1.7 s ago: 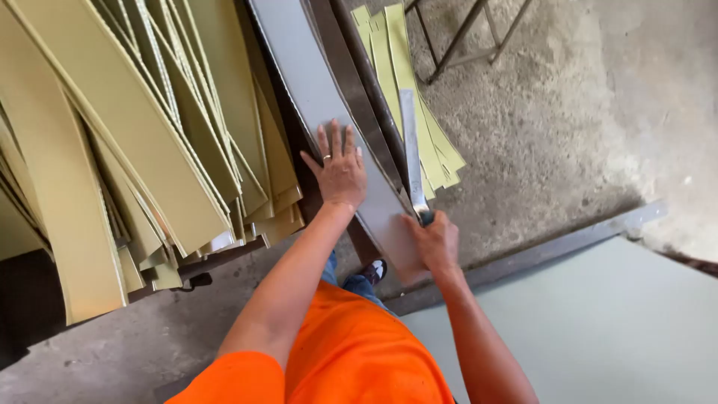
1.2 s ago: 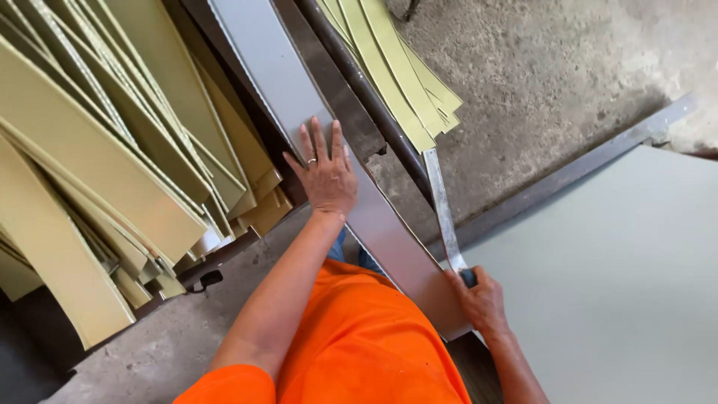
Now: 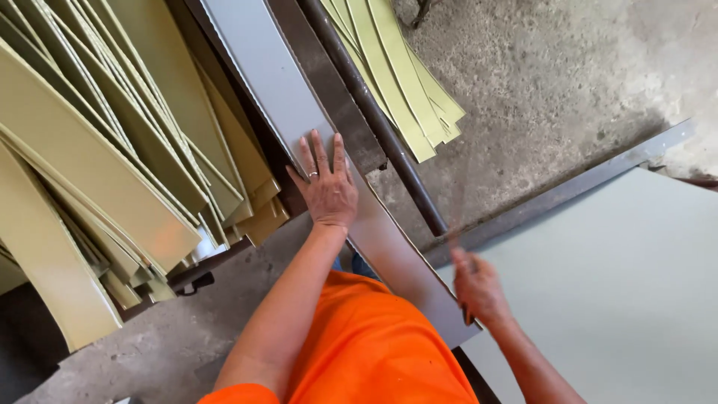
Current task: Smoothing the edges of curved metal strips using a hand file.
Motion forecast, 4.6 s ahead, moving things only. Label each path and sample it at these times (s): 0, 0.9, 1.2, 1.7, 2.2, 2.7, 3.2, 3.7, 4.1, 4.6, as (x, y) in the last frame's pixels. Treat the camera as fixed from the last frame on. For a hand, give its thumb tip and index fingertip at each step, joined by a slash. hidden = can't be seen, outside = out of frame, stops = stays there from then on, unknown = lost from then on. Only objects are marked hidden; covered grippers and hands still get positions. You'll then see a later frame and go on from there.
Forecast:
curved grey metal strip: (321, 135) (320, 118) (324, 130) (327, 140) (336, 169) (365, 226) (370, 227) (364, 215) (359, 209) (363, 221)
flat metal hand file with dark handle: (457, 224) (421, 193) (471, 137) (386, 181) (401, 168) (448, 236) (425, 245) (427, 197) (436, 199) (437, 206)
left hand: (346, 164)/(338, 135) (347, 150)/(332, 123) (322, 107)/(308, 79) (322, 113)/(307, 85) (323, 117)/(311, 91) (331, 136)/(317, 108) (334, 142)/(323, 111) (334, 136)/(320, 106) (330, 135)/(318, 105) (328, 143)/(317, 112)
right hand: (465, 244)/(463, 270) (437, 224)/(448, 250) (466, 183)/(462, 207) (402, 206)/(413, 223) (396, 228)/(422, 229) (442, 290)/(463, 299) (443, 248)/(448, 264) (441, 230)/(447, 253) (443, 242)/(450, 264) (449, 222)/(446, 243)

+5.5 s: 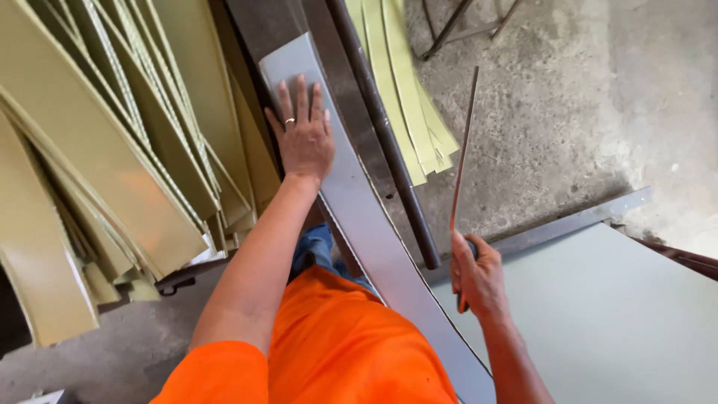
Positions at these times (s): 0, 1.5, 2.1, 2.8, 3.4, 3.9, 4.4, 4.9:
curved grey metal strip: (379, 252) (384, 242) (383, 231) (388, 225) (390, 237) (389, 241) (390, 245) (398, 255)
flat metal hand file with dark handle: (459, 180) (431, 164) (439, 139) (424, 114) (404, 121) (364, 138) (439, 144) (423, 199)
left hand: (325, 115)/(317, 83) (330, 100)/(320, 72) (329, 100)/(317, 69) (330, 99)/(318, 68) (334, 102)/(320, 73) (330, 111)/(320, 78) (335, 106)/(322, 76) (338, 112)/(326, 81)
right hand: (452, 239)/(452, 261) (445, 220)/(448, 230) (434, 178)/(436, 203) (422, 154)/(424, 179) (405, 165)/(412, 190) (392, 166)/(399, 191) (438, 189)/(439, 216) (432, 250)/(445, 262)

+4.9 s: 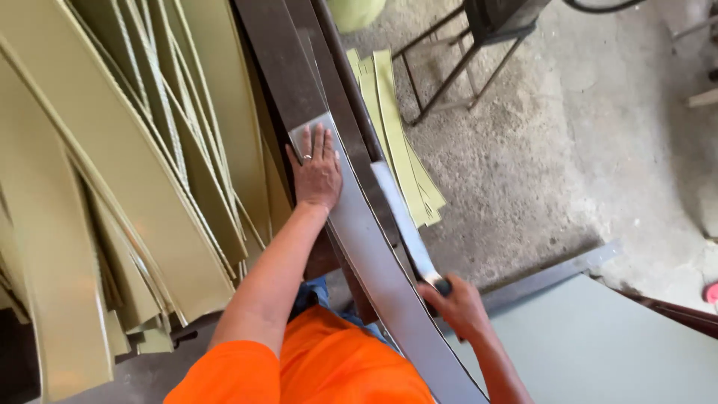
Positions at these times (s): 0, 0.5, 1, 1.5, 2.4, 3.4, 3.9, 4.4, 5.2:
curved grey metal strip: (387, 286) (374, 288) (388, 261) (341, 140) (312, 153) (313, 149) (312, 150) (316, 151) (304, 145)
flat metal hand file with dark handle: (409, 233) (422, 263) (400, 160) (419, 202) (390, 259) (386, 236) (388, 237) (397, 270) (411, 210)
left hand: (335, 156)/(327, 130) (332, 231)/(320, 208) (403, 341)/(390, 322) (353, 206)/(345, 196) (341, 221)/(329, 231) (342, 220)/(332, 228) (344, 217)/(335, 228) (345, 216)/(337, 228) (348, 227)/(343, 236)
right hand: (419, 281)/(431, 294) (414, 318)/(424, 321) (398, 231)/(413, 233) (437, 270)/(449, 268) (404, 320)/(405, 327) (406, 290)/(416, 298) (399, 301)/(415, 310) (413, 320)/(428, 328) (407, 287)/(420, 293)

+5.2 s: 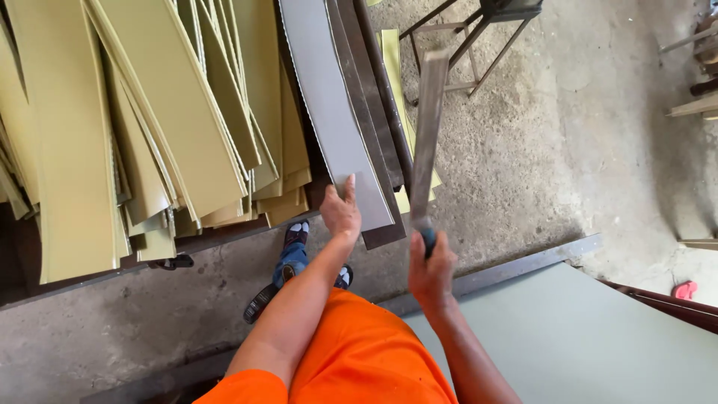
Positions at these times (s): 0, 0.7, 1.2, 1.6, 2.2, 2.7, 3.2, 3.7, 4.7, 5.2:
curved grey metal strip: (321, 84) (330, 74) (330, 64) (328, 68) (330, 119) (330, 121) (339, 119) (344, 123) (352, 173) (352, 176)
flat metal hand file with dark handle: (424, 157) (413, 124) (375, 127) (386, 140) (391, 182) (366, 148) (383, 136) (395, 152) (383, 137) (406, 122)
left hand: (352, 176)/(342, 190) (359, 167)/(335, 107) (359, 166)/(336, 105) (359, 168)/(338, 108) (358, 199)/(325, 138) (346, 160)/(320, 91) (346, 162)/(323, 93) (347, 159)/(327, 88) stops
right hand: (411, 233)/(421, 245) (404, 188)/(410, 198) (388, 172)/(401, 184) (395, 186)/(405, 200) (397, 234)/(402, 248) (379, 197)/(393, 209) (396, 191)/(409, 209) (396, 213)/(409, 225) (391, 192)/(403, 206) (399, 190)/(409, 206)

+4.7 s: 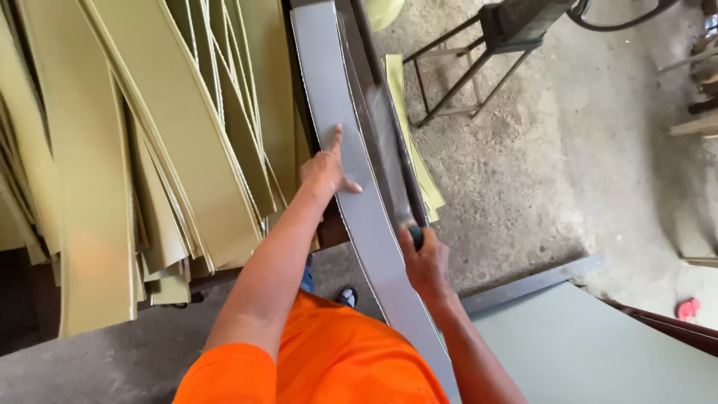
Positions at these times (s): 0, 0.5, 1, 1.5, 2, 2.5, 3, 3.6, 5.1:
curved grey metal strip: (361, 208) (362, 211) (369, 220) (369, 222) (368, 224) (369, 227) (368, 223) (369, 220) (310, 186)
flat metal hand file with dark handle: (393, 174) (416, 159) (394, 189) (378, 165) (395, 154) (390, 167) (368, 126) (377, 62) (456, 190)
left hand: (359, 195)/(333, 123) (360, 193)/(333, 121) (354, 183)/(316, 116) (352, 175)/(327, 104) (351, 173)/(326, 103) (339, 149)/(316, 79) (342, 149)/(319, 73) (348, 152)/(323, 78) (289, 263)/(271, 263)
right hand: (403, 230)/(415, 242) (411, 229)/(421, 242) (402, 241)/(412, 254) (390, 211)/(403, 221) (400, 212)/(410, 227) (395, 219)/(404, 231) (378, 171)/(393, 182) (376, 134)/(389, 147) (448, 248)/(449, 253)

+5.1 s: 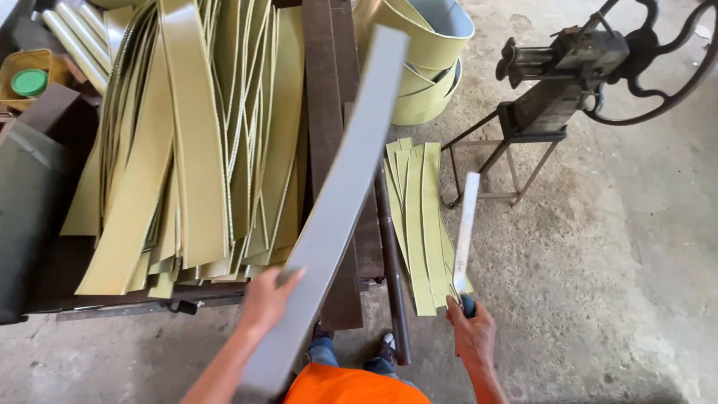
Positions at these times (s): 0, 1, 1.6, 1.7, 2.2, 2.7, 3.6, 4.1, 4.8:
curved grey metal strip: (331, 219) (339, 161) (332, 175) (333, 174) (331, 181) stops
flat metal hand file with dark handle: (463, 247) (404, 331) (394, 358) (397, 361) (382, 372) (394, 356) (382, 338) (420, 296) (429, 265)
left hand: (302, 272)/(291, 275) (353, 252)/(357, 230) (354, 263)/(357, 237) (355, 263)/(357, 237) (352, 262)/(355, 238) (354, 264)/(355, 238) (352, 262)/(348, 238) (353, 267)/(350, 242) (354, 244)/(350, 223)
right hand: (451, 300)/(455, 308) (385, 387)/outside (398, 392)/outside (400, 396)/outside (390, 400)/outside (396, 373)/(397, 400) (386, 370)/(393, 380) (415, 329)/(411, 355) (419, 298)/(415, 318)

